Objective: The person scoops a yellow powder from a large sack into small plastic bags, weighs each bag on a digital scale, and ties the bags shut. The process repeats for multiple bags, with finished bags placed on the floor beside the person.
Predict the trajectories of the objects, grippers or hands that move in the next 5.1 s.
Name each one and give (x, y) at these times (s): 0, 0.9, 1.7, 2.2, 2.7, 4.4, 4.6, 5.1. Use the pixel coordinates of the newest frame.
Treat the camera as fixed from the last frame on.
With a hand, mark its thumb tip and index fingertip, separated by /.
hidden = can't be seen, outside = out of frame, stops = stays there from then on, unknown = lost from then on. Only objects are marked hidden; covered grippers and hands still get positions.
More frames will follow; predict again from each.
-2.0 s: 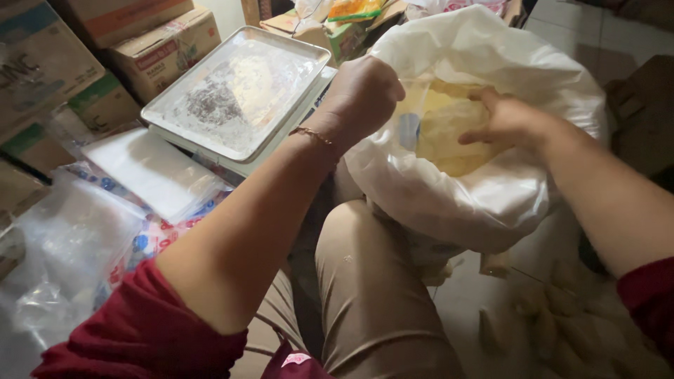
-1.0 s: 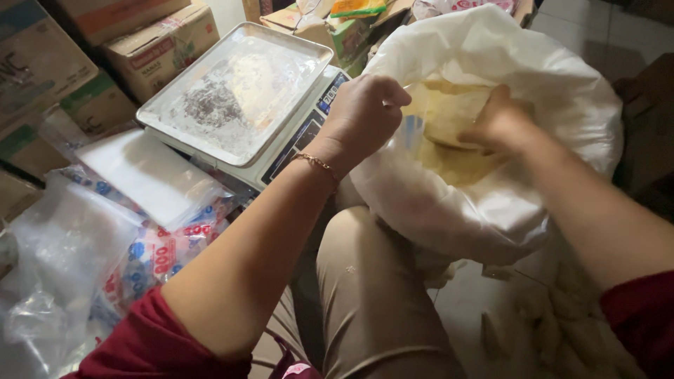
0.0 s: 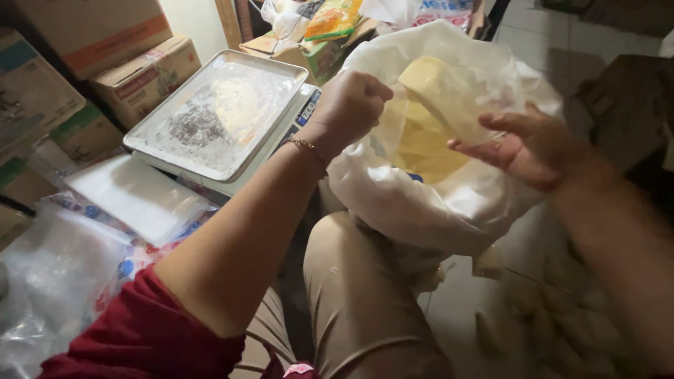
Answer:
small clear plastic bag of yellow powder: (390, 121) (399, 128) (403, 128) (442, 93) (439, 84) (330, 76) (261, 102) (194, 123)
clear plastic scoop: (448, 100) (466, 66) hidden hidden hidden hidden hidden hidden
left hand: (376, 96)/(387, 95) (390, 99)/(391, 108) (408, 86)/(413, 88) (411, 85)/(402, 99) (399, 108)/(401, 116) (360, 105)/(319, 65) (290, 131)/(259, 100) (208, 149)/(183, 115)
right hand: (489, 117)/(475, 87) (502, 77)/outside (425, 140)/(425, 110) (478, 4)/(474, 23) outside/(493, 7) outside/(355, 12) (283, 36)/(288, 61) (216, 96)/(217, 105)

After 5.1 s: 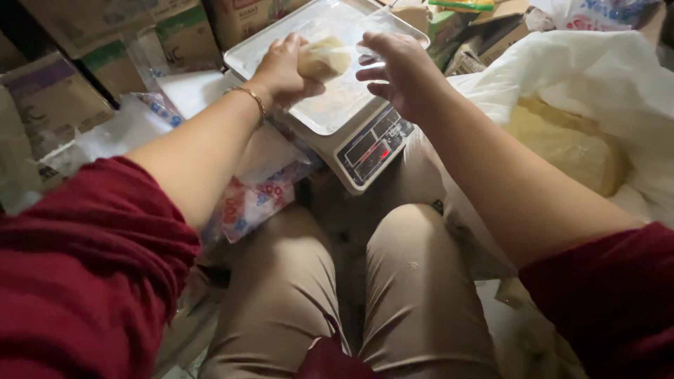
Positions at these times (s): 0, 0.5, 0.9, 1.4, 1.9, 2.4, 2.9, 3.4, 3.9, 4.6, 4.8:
small clear plastic bag of yellow powder: (324, 59) (318, 70) (324, 73) (317, 78) stops
blue plastic spoon: hidden hidden hidden hidden hidden (502, 142) (541, 159) (597, 79) (434, 97) (388, 96) (383, 87)
left hand: (321, 92)/(306, 45) (306, 89)/(301, 50) (322, 108)/(311, 40) (427, 208)/(417, 151) (367, 239)/(373, 200) (341, 239)/(345, 205) (339, 240)/(341, 206) stops
right hand: (370, 37)/(361, 48) (358, 65)/(360, 68) (442, 53)/(440, 37) (510, 176)/(508, 174) (493, 175)/(503, 174) (513, 170)/(507, 170) (570, 176)/(554, 182) (632, 117)/(592, 119) (429, 116)/(422, 119) (413, 104)/(407, 111) (407, 90)/(404, 102)

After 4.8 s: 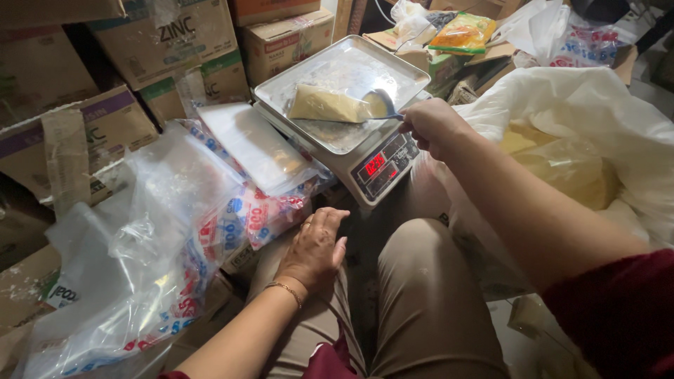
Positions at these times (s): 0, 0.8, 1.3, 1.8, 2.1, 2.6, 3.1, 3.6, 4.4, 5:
small clear plastic bag of yellow powder: (325, 104) (325, 104) (325, 104) (325, 104) (325, 104) (325, 104) (317, 103) (315, 102) (343, 69) (412, 153)
blue plastic spoon: (384, 109) (384, 100) (431, 98) (436, 107) (433, 106) (556, 116) (508, 183) hidden hidden hidden
left hand: (345, 241)/(346, 212) (344, 241)/(345, 212) (345, 241)/(345, 213) (345, 241)/(346, 213) (344, 242)/(346, 213) (356, 229)/(367, 202) (371, 128)/(387, 122) (378, 111)/(382, 112) (352, 47)/(351, 47) (456, 70)/(450, 64)
right hand: (405, 114)/(403, 123) (409, 123)/(401, 114) (436, 122)/(435, 118) (445, 131)/(441, 125) (442, 129)/(439, 122) (581, 147)/(572, 142) (527, 173)/(520, 170) (524, 172)/(514, 168) (527, 166)/(517, 162) (530, 102)/(518, 64)

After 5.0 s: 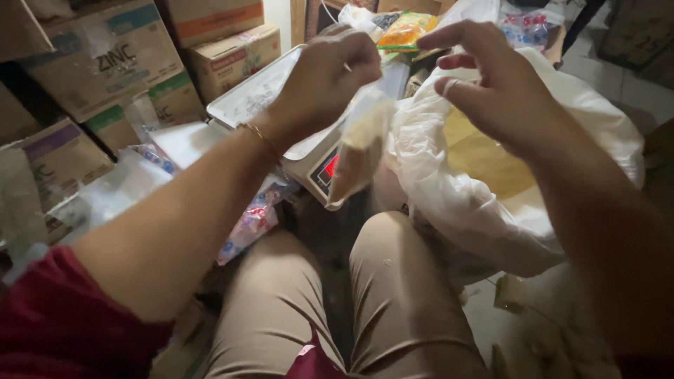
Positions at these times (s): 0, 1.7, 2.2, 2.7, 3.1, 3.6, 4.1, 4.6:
small clear plastic bag of yellow powder: (358, 153) (419, 231) (420, 231) (421, 230) (422, 233) (426, 241) (429, 240) (432, 249)
right hand: (442, 91)/(426, 59) (458, 195)/(475, 204) (460, 193)/(476, 206) (460, 193)/(476, 206) (461, 201)/(479, 202) (470, 203)/(489, 203) (477, 195)/(484, 208) (451, 232)/(443, 184)

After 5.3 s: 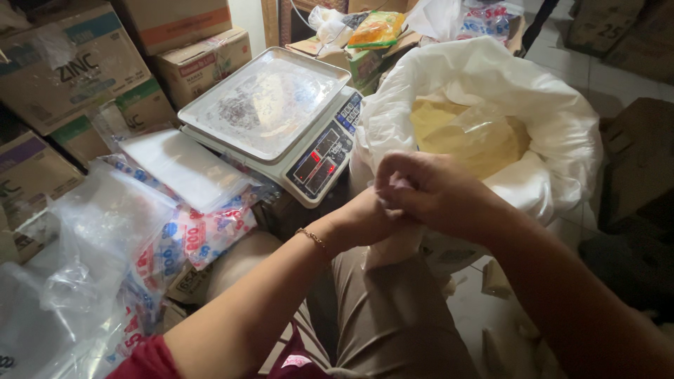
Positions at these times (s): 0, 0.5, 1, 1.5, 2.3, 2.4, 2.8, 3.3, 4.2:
small clear plastic bag of yellow powder: (396, 240) (377, 219) (343, 230) (345, 192) (303, 209) (297, 208) (291, 210) (274, 210) (278, 156)
left hand: (421, 218)/(425, 208) (387, 191)/(390, 189) (371, 167)/(381, 177) (347, 176)/(350, 177) (309, 121)/(317, 141) (307, 124)/(314, 141) (310, 171)/(317, 168) (289, 162)/(298, 183) (276, 121)/(275, 125)
right hand: (387, 195)/(389, 191) (404, 164)/(396, 165) (352, 199)/(345, 187) (331, 171)/(303, 163) (314, 163)/(310, 149) (307, 150)/(305, 146) (288, 142)/(289, 148) (307, 159)/(304, 121) (304, 155)/(301, 165)

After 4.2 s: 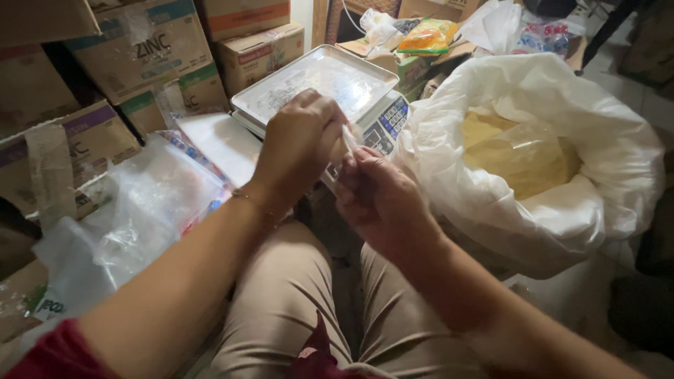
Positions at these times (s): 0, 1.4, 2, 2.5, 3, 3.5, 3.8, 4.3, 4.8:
small clear plastic bag of yellow powder: (339, 153) (412, 249) (438, 272) (452, 280) (451, 280) (460, 284) (461, 285) (470, 294) (523, 286)
left hand: (341, 119)/(339, 123) (403, 202)/(408, 203) (445, 220)/(450, 215) (471, 244)/(469, 221) (460, 232)/(455, 218) (471, 242)/(476, 255) (479, 251)/(480, 254) (495, 268)/(491, 251) (549, 314)/(516, 273)
right hand: (363, 155)/(360, 164) (414, 200)/(420, 202) (454, 233)/(463, 219) (477, 248)/(475, 235) (487, 248)/(483, 239) (490, 243)/(505, 239) (501, 230)/(497, 234) (500, 226)/(503, 249) (585, 244)/(533, 248)

